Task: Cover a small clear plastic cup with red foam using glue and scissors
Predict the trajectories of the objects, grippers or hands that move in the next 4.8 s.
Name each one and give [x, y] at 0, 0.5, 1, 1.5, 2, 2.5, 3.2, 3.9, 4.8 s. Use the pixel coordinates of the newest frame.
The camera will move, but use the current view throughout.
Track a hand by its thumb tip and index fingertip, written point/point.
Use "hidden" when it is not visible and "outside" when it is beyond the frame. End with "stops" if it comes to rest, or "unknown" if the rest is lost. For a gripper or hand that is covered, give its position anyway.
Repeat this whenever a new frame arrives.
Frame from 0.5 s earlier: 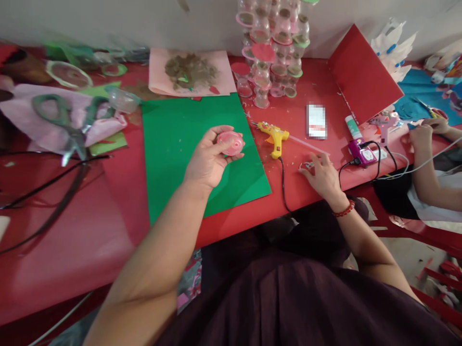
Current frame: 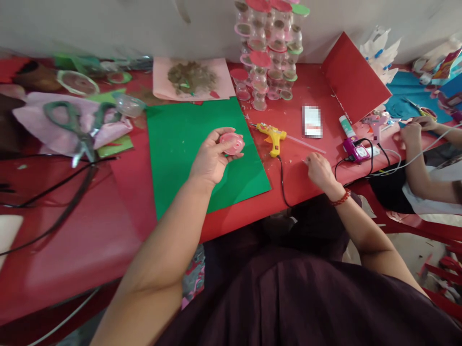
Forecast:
small clear plastic cup with red foam: [232, 143] [218, 138] [216, 136] [220, 138] [222, 136] [223, 128] [217, 135] [217, 141] [217, 134]
left hand: [237, 141]/[231, 133] [222, 132]/[213, 124] [216, 128]/[212, 127] [219, 129]/[217, 132] [209, 124]/[212, 130] [221, 125]/[218, 121] [208, 121]/[217, 118] [200, 116]/[214, 114] [197, 114]/[221, 118]
right hand: [312, 162]/[307, 164] [379, 210]/[379, 218] [277, 162]/[272, 154] [270, 152]/[271, 149] [271, 141]/[272, 140] [232, 126]/[231, 128] [222, 129]/[233, 138] [214, 150]/[214, 132] [222, 146]/[222, 131]

